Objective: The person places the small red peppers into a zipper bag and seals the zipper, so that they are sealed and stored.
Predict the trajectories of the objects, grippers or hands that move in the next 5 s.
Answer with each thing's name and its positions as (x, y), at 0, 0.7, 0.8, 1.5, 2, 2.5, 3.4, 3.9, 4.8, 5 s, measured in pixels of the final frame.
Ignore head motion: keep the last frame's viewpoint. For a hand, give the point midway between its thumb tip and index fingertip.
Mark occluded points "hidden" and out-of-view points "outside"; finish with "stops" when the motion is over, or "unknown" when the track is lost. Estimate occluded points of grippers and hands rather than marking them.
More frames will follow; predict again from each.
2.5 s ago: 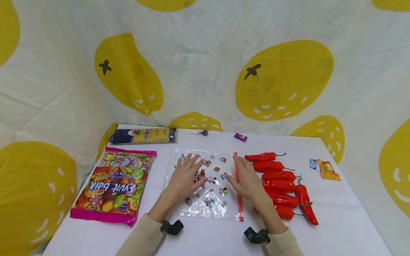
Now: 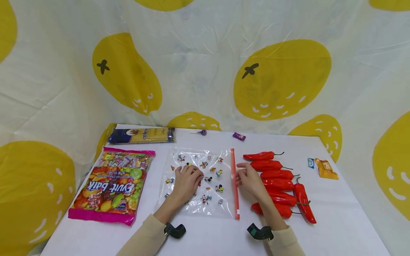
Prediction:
small red pepper: (259, 156) (259, 156) (259, 156) (259, 156) (259, 156) (260, 155) (256, 160) (232, 180) (212, 194) (212, 193)
right hand: (240, 170) (236, 174) (236, 174) (245, 164) (265, 148) (274, 156) (272, 161) (246, 180) (232, 193) (234, 190)

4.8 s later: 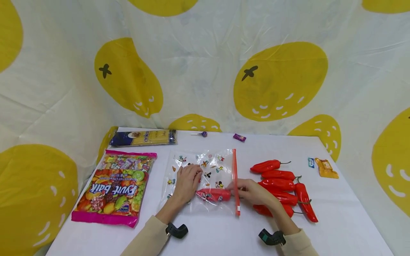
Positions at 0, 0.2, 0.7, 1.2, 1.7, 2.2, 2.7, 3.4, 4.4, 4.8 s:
small red pepper: (266, 166) (266, 166) (266, 166) (266, 167) (266, 166) (261, 163) (239, 172) (214, 182) stops
right hand: (233, 193) (235, 190) (256, 170) (281, 164) (280, 163) (276, 163) (253, 170) (232, 183) (268, 173) (289, 174)

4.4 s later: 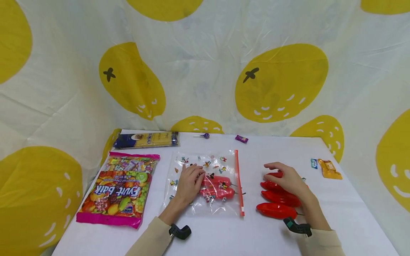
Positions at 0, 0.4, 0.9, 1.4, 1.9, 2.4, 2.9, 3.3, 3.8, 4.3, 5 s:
small red pepper: (275, 176) (280, 177) (280, 170) (252, 169) (220, 171) (216, 172) stops
small red pepper: (274, 186) (274, 186) (274, 186) (274, 186) (274, 186) (274, 186) (274, 186) (280, 184) (271, 177) (245, 169) (215, 162)
right hand: (270, 173) (292, 175) (291, 173) (262, 170) (239, 172) (239, 170) (275, 175) (295, 186) (284, 180) (256, 171) (238, 165)

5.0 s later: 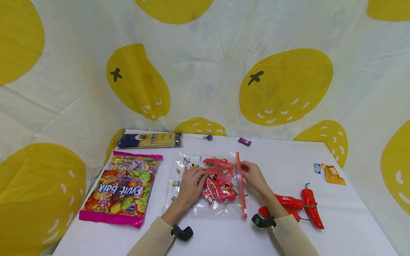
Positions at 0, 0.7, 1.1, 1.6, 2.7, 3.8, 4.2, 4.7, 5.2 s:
small red pepper: (311, 208) (311, 208) (311, 208) (324, 206) (257, 176) (222, 186) (218, 186) stops
right hand: (241, 168) (281, 173) (309, 187) (318, 186) (275, 164) (248, 188) (238, 187) (264, 187) (299, 197)

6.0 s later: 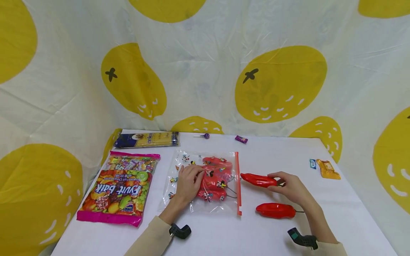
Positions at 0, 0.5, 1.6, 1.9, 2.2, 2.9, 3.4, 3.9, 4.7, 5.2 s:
small red pepper: (259, 181) (224, 173) (218, 174) (218, 174) (218, 174) (218, 174) hidden hidden hidden hidden
small red pepper: (276, 210) (276, 210) (276, 210) (276, 210) (273, 206) (249, 173) (225, 165) (213, 165) hidden hidden
left hand: (208, 172) (208, 171) (208, 171) (208, 171) (208, 171) (208, 171) (208, 171) (208, 171) (239, 200) (245, 209)
right hand: (272, 183) (241, 174) (273, 189) (290, 211) (288, 208) (263, 176) (243, 166) (235, 166) (243, 156) (245, 158)

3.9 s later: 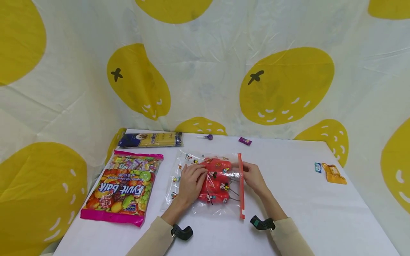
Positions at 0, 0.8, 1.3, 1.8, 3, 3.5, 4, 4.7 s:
clear zipper bag with cartoon print: (207, 184) (205, 183) (207, 183) (225, 163) (218, 178) (216, 181) (216, 180) (218, 164)
left hand: (211, 172) (242, 203) (248, 212) (203, 164) (183, 149) (181, 149) (178, 146) (178, 131)
right hand: (238, 168) (247, 158) (248, 160) (269, 151) (207, 147) (186, 153) (206, 152) (272, 141)

